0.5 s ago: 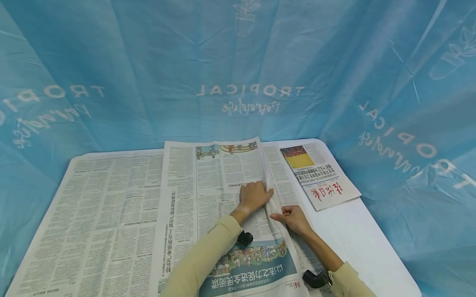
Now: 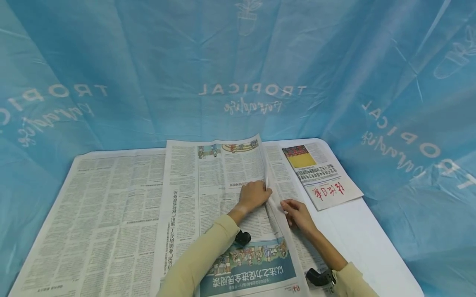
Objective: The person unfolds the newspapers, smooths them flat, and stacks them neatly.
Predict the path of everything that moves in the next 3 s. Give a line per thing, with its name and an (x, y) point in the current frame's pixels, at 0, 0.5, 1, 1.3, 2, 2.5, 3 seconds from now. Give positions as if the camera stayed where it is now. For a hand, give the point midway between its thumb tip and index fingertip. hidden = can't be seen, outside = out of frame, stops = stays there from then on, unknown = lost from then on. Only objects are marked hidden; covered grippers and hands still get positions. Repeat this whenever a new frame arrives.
large newspaper sheet: (222, 206) (221, 205) (228, 210) (232, 211) (225, 212) (211, 212) (197, 216)
left hand: (266, 191) (262, 192) (248, 193) (240, 196) (190, 207) (151, 212) (129, 218)

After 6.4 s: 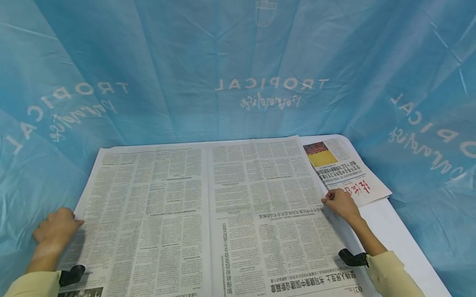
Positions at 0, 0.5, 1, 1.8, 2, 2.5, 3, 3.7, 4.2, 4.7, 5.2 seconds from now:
newspaper with red masthead and yellow photo: (345, 172) (345, 172) (345, 172) (345, 172) (345, 172) (345, 172) (344, 171) (341, 174) (322, 180) (299, 188) (286, 197)
left hand: (77, 224) (78, 226) (76, 225) (101, 207) (122, 199) (164, 192) (196, 192) (222, 197) (228, 200) stops
right hand: (327, 203) (327, 203) (327, 202) (327, 202) (327, 202) (331, 202) (339, 199) (337, 204) (317, 210) (295, 220) (273, 232)

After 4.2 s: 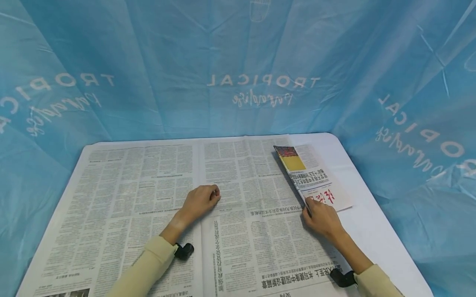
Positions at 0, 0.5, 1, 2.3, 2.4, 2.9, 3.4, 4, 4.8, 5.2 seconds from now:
newspaper with red masthead and yellow photo: (312, 177) (291, 186) (278, 194) (255, 206) (255, 206) (254, 206) (254, 205) (251, 208) (252, 211) (251, 213)
left hand: (220, 197) (220, 198) (220, 197) (224, 174) (225, 174) (226, 174) (228, 172) (225, 175) (228, 173) (229, 173)
right hand: (307, 207) (286, 217) (265, 229) (234, 253) (234, 253) (234, 254) (237, 255) (276, 210) (273, 211) (271, 214)

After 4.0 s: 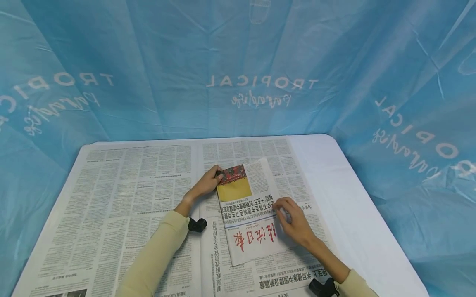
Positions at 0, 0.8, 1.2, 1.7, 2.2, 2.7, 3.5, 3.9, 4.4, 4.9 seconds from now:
newspaper with red masthead and yellow photo: (250, 208) (251, 212) (250, 213) (249, 212) (232, 219) (227, 222) (219, 224) (219, 224) (222, 225) (223, 226)
left hand: (224, 175) (227, 173) (228, 174) (217, 175) (209, 176) (193, 195) (172, 192) (165, 191) (167, 190) (170, 194)

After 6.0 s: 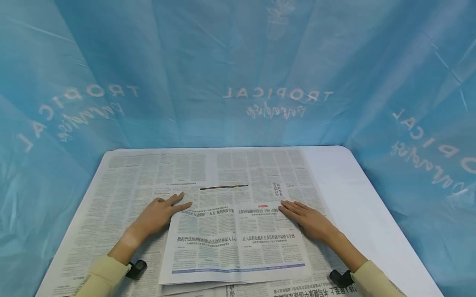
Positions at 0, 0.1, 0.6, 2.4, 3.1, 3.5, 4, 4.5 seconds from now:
newspaper with red masthead and yellow photo: (237, 235) (237, 235) (233, 233) (238, 218) (237, 210) (237, 205) stops
left hand: (185, 208) (186, 208) (185, 207) (183, 201) (186, 193) (187, 192) (187, 196) (187, 199)
right hand: (289, 215) (287, 213) (282, 211) (298, 194) (289, 194) (290, 194) (287, 198) (287, 198)

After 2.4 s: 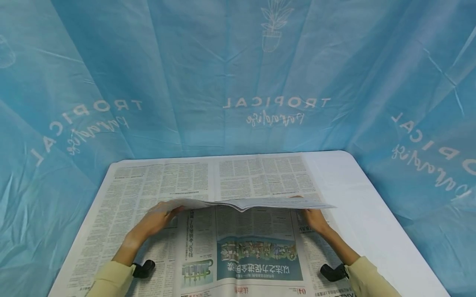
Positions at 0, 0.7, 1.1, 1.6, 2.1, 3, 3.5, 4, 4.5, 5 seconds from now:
newspaper with red masthead and yellow photo: (239, 224) (238, 217) (238, 212) (237, 211) (236, 211) (237, 211) (238, 212) stops
left hand: (185, 208) (188, 200) (189, 199) (189, 204) (189, 206) (189, 210) (189, 210) (188, 212) stops
right hand: (300, 200) (289, 200) (291, 200) (289, 204) (288, 204) (291, 208) (289, 208) (288, 207) (292, 210) (293, 225)

